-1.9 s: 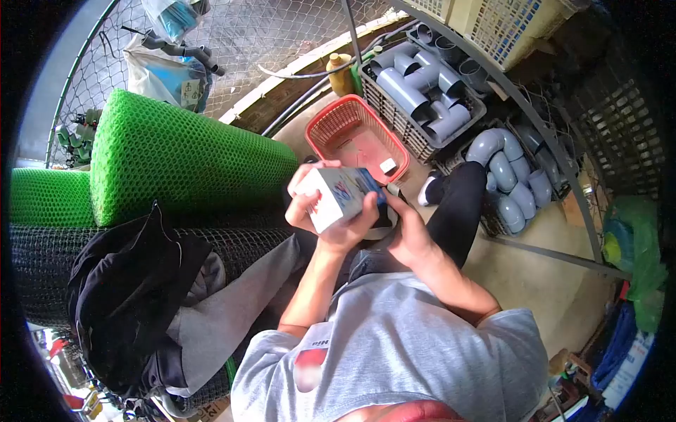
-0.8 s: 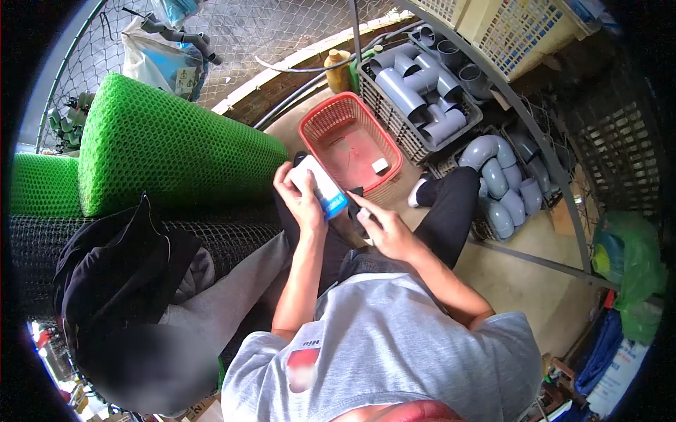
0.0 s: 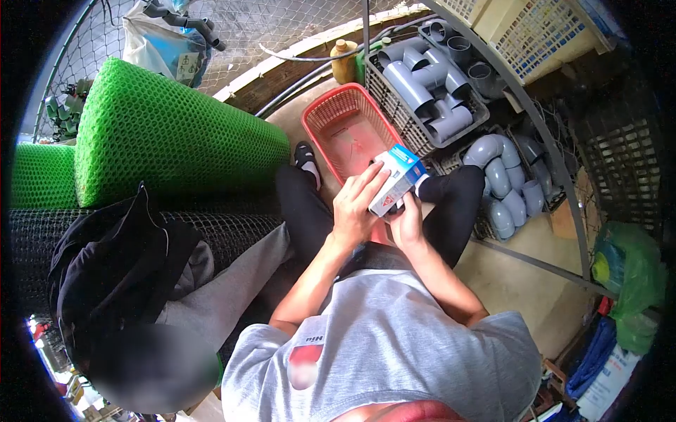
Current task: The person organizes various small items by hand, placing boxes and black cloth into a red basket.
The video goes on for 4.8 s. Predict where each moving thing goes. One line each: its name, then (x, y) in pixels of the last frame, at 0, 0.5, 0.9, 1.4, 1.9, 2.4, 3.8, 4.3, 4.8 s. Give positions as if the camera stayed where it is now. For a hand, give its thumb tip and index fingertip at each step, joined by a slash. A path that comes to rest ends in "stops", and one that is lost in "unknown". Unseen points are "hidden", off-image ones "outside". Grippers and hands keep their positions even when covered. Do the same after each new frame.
black cloth with white stripe: (394, 210) (404, 211) (412, 212) (462, 213) (457, 206) (455, 207) (453, 204) (383, 165) (333, 177)
small white and blue box: (394, 179) (402, 211) (370, 180) (360, 156) (366, 163) (369, 165) (368, 156) (366, 165) (366, 165)
left hand: (384, 201)/(385, 172) (397, 216)/(400, 203) (361, 163)/(362, 173) (357, 145)/(359, 148) (374, 166)/(365, 159) (370, 167)/(364, 159) (372, 160)/(361, 150) (380, 159)/(386, 150) (320, 170)/(329, 159)
right hand: (404, 187)/(393, 177) (375, 237)/(376, 235) (422, 203)/(415, 199) (471, 199)/(464, 196) (469, 197)/(465, 195) (468, 196)/(464, 196) (463, 190)/(459, 189) (480, 111)/(490, 84) unknown

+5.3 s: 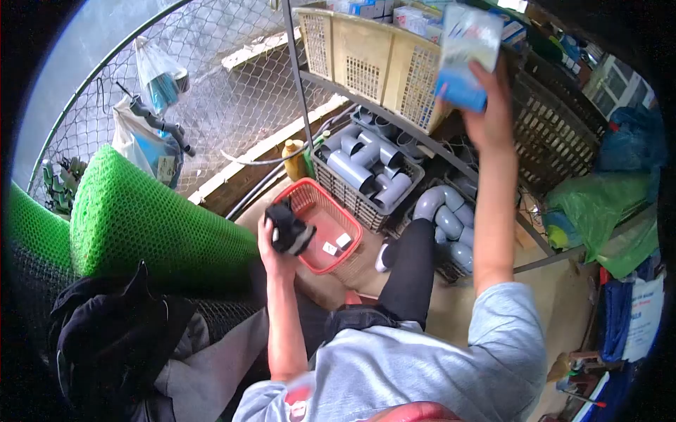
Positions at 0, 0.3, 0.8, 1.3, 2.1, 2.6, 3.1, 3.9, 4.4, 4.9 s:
black cloth with white stripe: (287, 228) (335, 183) (312, 232) (340, 244) (344, 244) (353, 246) (359, 240) (331, 249) (339, 278) (320, 287)
small white and blue box: (468, 58) (317, 226) (302, 215) (304, 209) (312, 218) (335, 212) (330, 198) (308, 194) (338, 204) (305, 200)
left hand: (266, 223)/(273, 208) (330, 196)/(324, 165) (306, 241)/(310, 220) (328, 255)/(338, 237) (358, 269)/(369, 248) (357, 266)/(368, 247) (361, 261)/(376, 236) (311, 235)/(333, 221) (328, 261)/(342, 262) (306, 272)/(315, 271)
right hand: (476, 61)/(465, 46) (362, 198)/(340, 185) (351, 222)/(333, 220) (366, 224)/(342, 227) (383, 219)/(354, 221) (383, 218)/(362, 209) (373, 222)/(359, 216) (350, 251)/(355, 220) (356, 224)/(365, 213) (351, 239)/(357, 238)

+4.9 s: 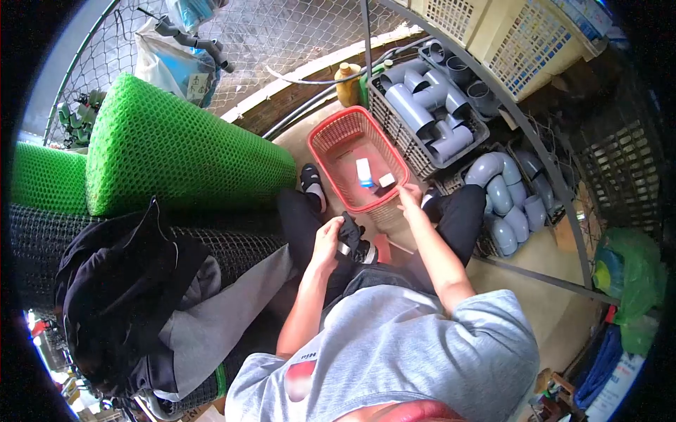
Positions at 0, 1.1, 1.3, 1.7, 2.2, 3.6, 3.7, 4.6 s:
black cloth with white stripe: (352, 238) (366, 225) (356, 195) (373, 144) (372, 166) (417, 218) (410, 191) (400, 188)
small white and blue box: hidden hidden hidden (403, 178) (389, 200) (435, 183) (423, 217) (380, 234)
left hand: (340, 219)/(350, 220) (352, 199)/(363, 203) (331, 174)/(347, 168) (385, 160)/(364, 112) (379, 172)/(378, 137) (406, 240)/(430, 210) (398, 220)/(421, 187) (399, 195)/(408, 185)

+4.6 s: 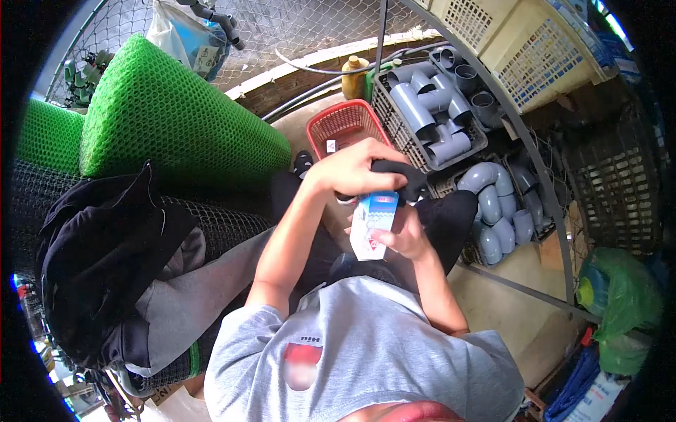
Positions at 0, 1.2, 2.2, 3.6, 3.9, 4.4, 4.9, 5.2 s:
black cloth with white stripe: (399, 177) (356, 217) (366, 198) (355, 192) (337, 182) (413, 159) (410, 178) (397, 201)
small white and blue box: (373, 223) (348, 173) stops
small white and blue box: hidden hidden hidden (584, 12) (641, 113) (534, 165) (407, 216) (408, 211)
left hand: (398, 184)/(408, 176) (369, 201)/(360, 200) (371, 193)/(364, 193) (336, 188)/(341, 185) (298, 173)/(328, 165) (415, 218)/(446, 184) (398, 200)/(410, 152) (381, 227)/(407, 191)
right hand: (373, 235)/(363, 209) (366, 200)/(366, 196) (502, 115)/(507, 108) unknown

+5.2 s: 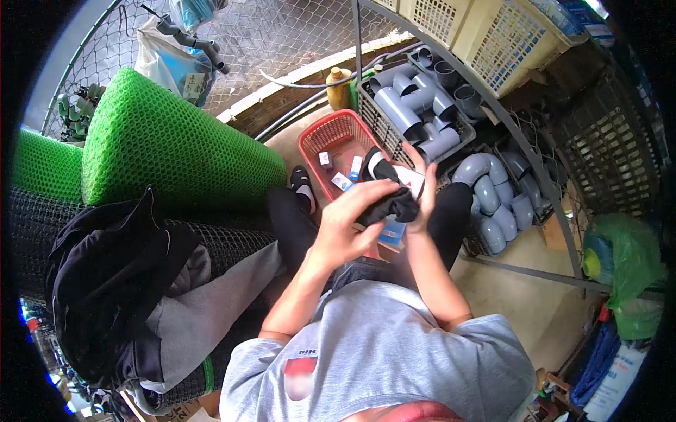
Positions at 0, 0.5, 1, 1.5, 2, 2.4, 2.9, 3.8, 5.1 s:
black cloth with white stripe: (384, 196) (382, 216) (357, 178) (387, 206) (388, 218) (382, 187) (356, 190) (356, 215) (351, 206)
small white and blue box: (399, 206) (384, 196) (374, 195) (369, 171) (392, 181) (389, 163) (387, 188) (383, 190) (354, 162)
left hand: (373, 223)/(392, 185) (379, 220)/(371, 218) (358, 187)/(355, 156) (392, 230)/(407, 199) (386, 235)/(394, 216) (391, 227)/(401, 203) (349, 195)/(365, 189) (366, 212)/(352, 193) (351, 190)/(351, 186)
right hand: (436, 165)/(406, 142) (449, 169)/(409, 141) (405, 170)/(372, 162) (399, 182)/(373, 174) (416, 174)/(386, 172) (426, 165)/(387, 164) (356, 198)/(414, 164) (369, 186)/(387, 167) (537, 74)/(542, 61)

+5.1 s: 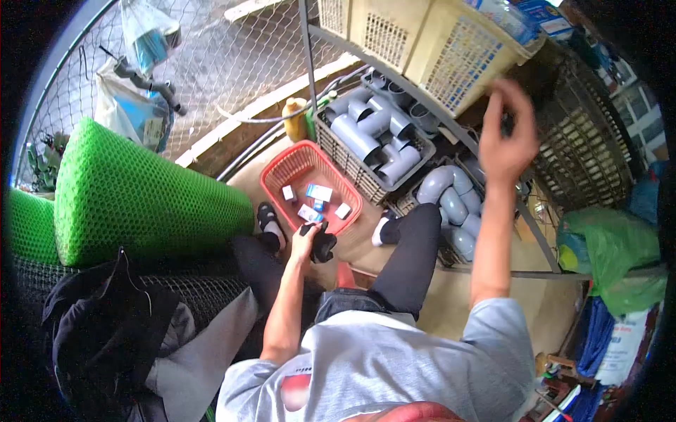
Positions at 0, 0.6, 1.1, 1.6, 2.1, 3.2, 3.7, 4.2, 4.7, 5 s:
black cloth with white stripe: (320, 242) (320, 248) (302, 222) (359, 242) (343, 234) (366, 246) (357, 240) (349, 253) (343, 249) (347, 260)
small white and blue box: hidden (499, 9) (554, 60) (342, 198) (362, 200) (380, 197) (375, 209) (392, 214) (383, 224) (390, 221)
left hand: (318, 226)/(318, 222) (318, 233)/(318, 225) (289, 224)/(291, 204) (362, 280)/(382, 253) (340, 254)/(342, 228) (361, 265)/(360, 229) (359, 261)/(368, 224) (345, 262)/(350, 231) (340, 240)/(347, 231) (349, 255)/(349, 244)
right hand: (494, 96)/(500, 82) (507, 23)/(516, 9) (575, 62)/(549, 36) (379, 206)/(346, 204) (367, 202)/(353, 192) (387, 197)/(357, 188) (383, 212)/(342, 204) (411, 198)/(381, 187) (362, 233)/(381, 201) (376, 226)/(389, 200)

